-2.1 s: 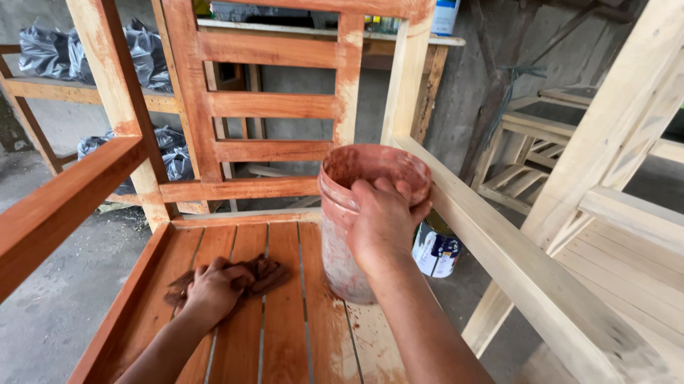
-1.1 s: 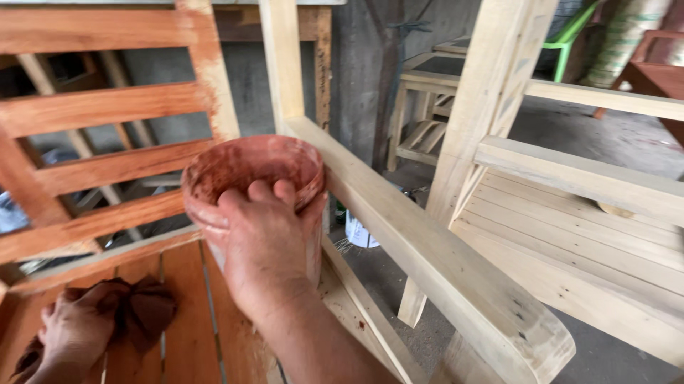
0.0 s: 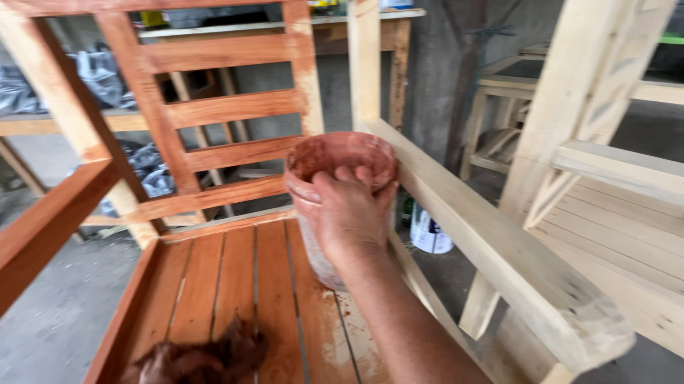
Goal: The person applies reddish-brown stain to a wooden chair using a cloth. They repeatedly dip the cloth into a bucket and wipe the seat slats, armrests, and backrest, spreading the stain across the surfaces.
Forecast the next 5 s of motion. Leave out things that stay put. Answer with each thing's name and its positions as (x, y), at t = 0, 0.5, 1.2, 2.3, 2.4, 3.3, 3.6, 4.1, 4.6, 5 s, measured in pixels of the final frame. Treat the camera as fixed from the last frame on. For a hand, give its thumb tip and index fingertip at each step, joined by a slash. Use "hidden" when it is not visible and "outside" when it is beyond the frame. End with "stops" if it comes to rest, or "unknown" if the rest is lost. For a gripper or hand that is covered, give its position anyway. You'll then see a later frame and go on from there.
brown stain-soaked cloth: (208, 357) (207, 306) (205, 246) (233, 226) (230, 226) (258, 219) (187, 231) (272, 217) (195, 232) (213, 233)
left hand: (216, 357)/(220, 334) (206, 359)/(202, 339) (216, 241)/(202, 225) (275, 222)/(265, 208) (273, 225)/(268, 208) (266, 231)/(281, 218) (193, 235)/(194, 218) (319, 215)/(317, 199) (205, 236)/(208, 218) (256, 229)/(256, 220)
right hand: (307, 205)/(318, 193) (318, 210)/(318, 194) (325, 223)/(319, 197) (304, 313)/(300, 298) (303, 314)/(300, 297) (301, 311)/(303, 295) (302, 301)/(318, 290) (300, 301)/(317, 289) (303, 299)/(320, 288) (301, 303)/(312, 290)

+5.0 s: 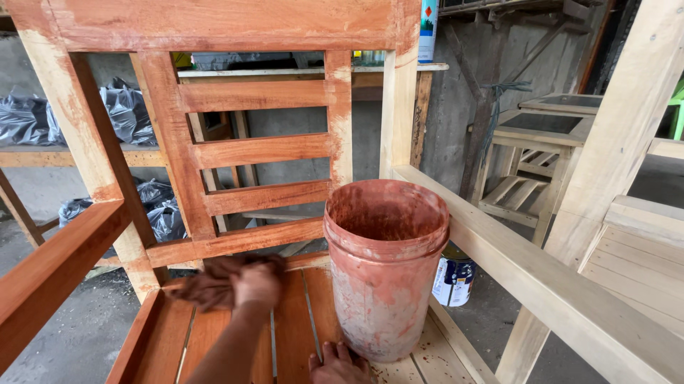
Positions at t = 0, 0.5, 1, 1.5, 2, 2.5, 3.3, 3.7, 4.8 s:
brown stain-soaked cloth: (222, 281) (280, 270) (185, 291) (273, 280) (219, 286) (188, 297) (265, 383) (275, 316) (287, 335)
red-stained plastic bucket: (384, 271) (384, 271) (384, 271) (384, 271) (384, 271) (384, 271) (384, 271) (384, 271) (353, 260)
left hand: (269, 276)/(268, 265) (310, 275)/(308, 262) (198, 293)/(195, 294) (326, 274)/(325, 265) (235, 284)/(229, 281) (216, 305)/(231, 277) outside/(286, 361) (309, 330)/(302, 304) (293, 345)/(301, 316)
right hand: (315, 364)/(325, 347) (315, 357)/(331, 341) (313, 350)/(329, 337) (315, 352)/(330, 338) (319, 350)/(333, 336) (315, 363)/(322, 341) (320, 375)/(315, 349) (324, 367)/(317, 331) (381, 239)/(437, 198)

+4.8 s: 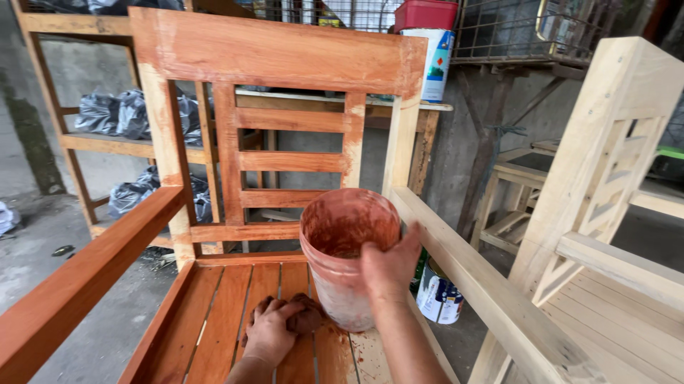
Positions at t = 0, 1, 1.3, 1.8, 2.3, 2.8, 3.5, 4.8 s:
brown stain-soaked cloth: (289, 316) (297, 287) (290, 285) (284, 283) (297, 254) (312, 219) (294, 194) (323, 336)
red-stained plastic bucket: (348, 259) (315, 282) (311, 294) (285, 319) (314, 279) (337, 265) (368, 260) (356, 252)
left hand: (292, 324)/(302, 303) (299, 312)/(329, 273) (329, 301)/(325, 296) (309, 263)/(296, 269) (343, 258)/(340, 265) (307, 185)/(314, 193) (272, 169)/(281, 163) (330, 224)/(342, 217)
right hand: (371, 244)/(419, 218) (355, 256)/(355, 233) (355, 266)/(353, 241) (321, 285)/(317, 257) (359, 255)/(360, 233) (381, 232)/(379, 218) (389, 232)/(400, 227) (373, 227)/(393, 218)

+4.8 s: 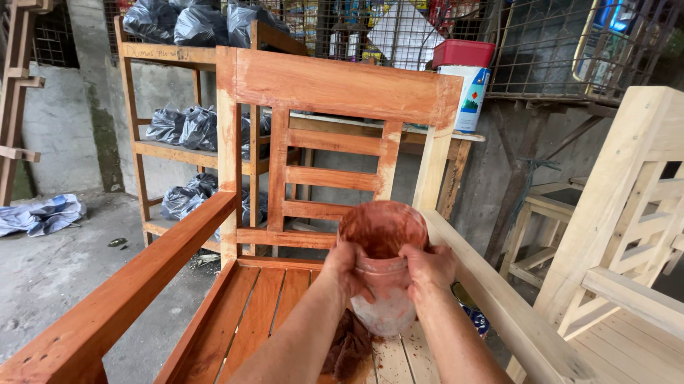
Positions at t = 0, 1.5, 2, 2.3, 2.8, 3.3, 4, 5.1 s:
brown stain-soaked cloth: (346, 343) (361, 333) (373, 286) (380, 289) (403, 329) (379, 291) (396, 315) (390, 277)
red-stained plastic bucket: (383, 268) (268, 244) stops
left hand: (361, 239)/(372, 234) (381, 367)/(385, 330) (396, 302)/(394, 281) (399, 301)/(401, 284) (425, 349)/(423, 320) (409, 297)/(406, 285) (413, 326)/(407, 314) (414, 280)/(408, 265)
right hand: (401, 245)/(420, 239) (423, 263)/(426, 259) (433, 279)/(436, 267) (434, 274)/(433, 265) (410, 282)/(414, 273) (422, 263)/(430, 259) (422, 266)/(430, 265) (431, 267)/(437, 266)

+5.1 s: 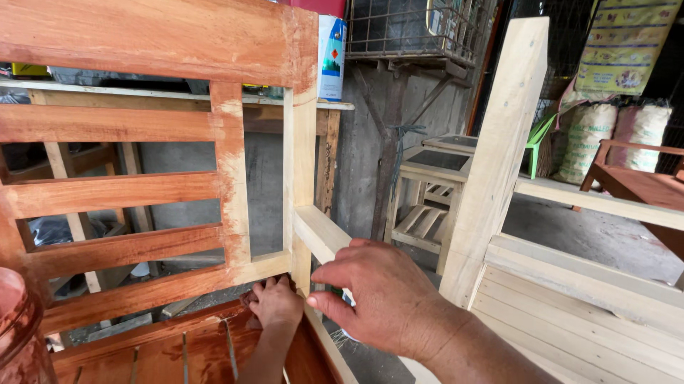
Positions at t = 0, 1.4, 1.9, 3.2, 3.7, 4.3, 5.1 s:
brown stain-soaked cloth: (267, 299) (243, 278) (252, 275) (290, 313) (299, 319) outside (257, 319)
left hand: (299, 292)/(288, 274) (250, 306)/(264, 286) (268, 294)/(271, 286) (330, 299)/(315, 285) (338, 315)/(324, 302) outside (292, 302)/(286, 295)
right hand: (315, 303)/(324, 294) (315, 299)/(321, 288) (328, 297)/(332, 289) (321, 294)/(326, 293) (318, 292)/(322, 293) (321, 288)/(326, 287) (312, 308)/(317, 306)

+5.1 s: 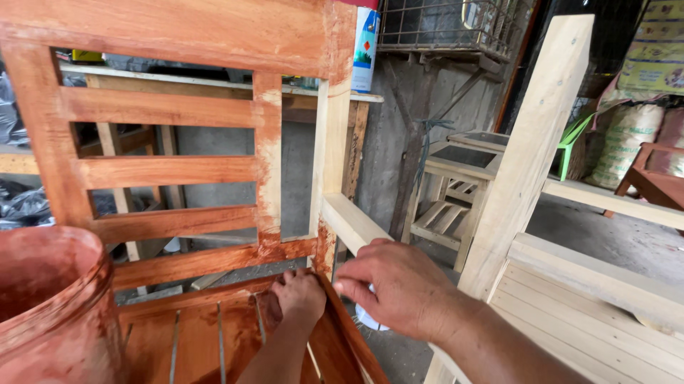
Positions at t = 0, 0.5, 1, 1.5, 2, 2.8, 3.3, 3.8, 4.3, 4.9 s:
brown stain-soaked cloth: (282, 299) (294, 307) (291, 308) outside outside outside (318, 334) outside outside outside
left hand: (315, 285)/(309, 279) (322, 308)/(311, 301) (313, 320)/(320, 309) outside outside outside (335, 349)/(343, 325) outside outside/(349, 382) outside
right hand: (341, 288)/(345, 287) (352, 275)/(355, 276) (352, 260)/(357, 263) (331, 262)/(334, 262) (302, 273)/(287, 284) (285, 275)/(276, 281) (296, 264)/(295, 268) (285, 280)/(284, 285) (296, 292)/(296, 288) (289, 301)/(300, 303)

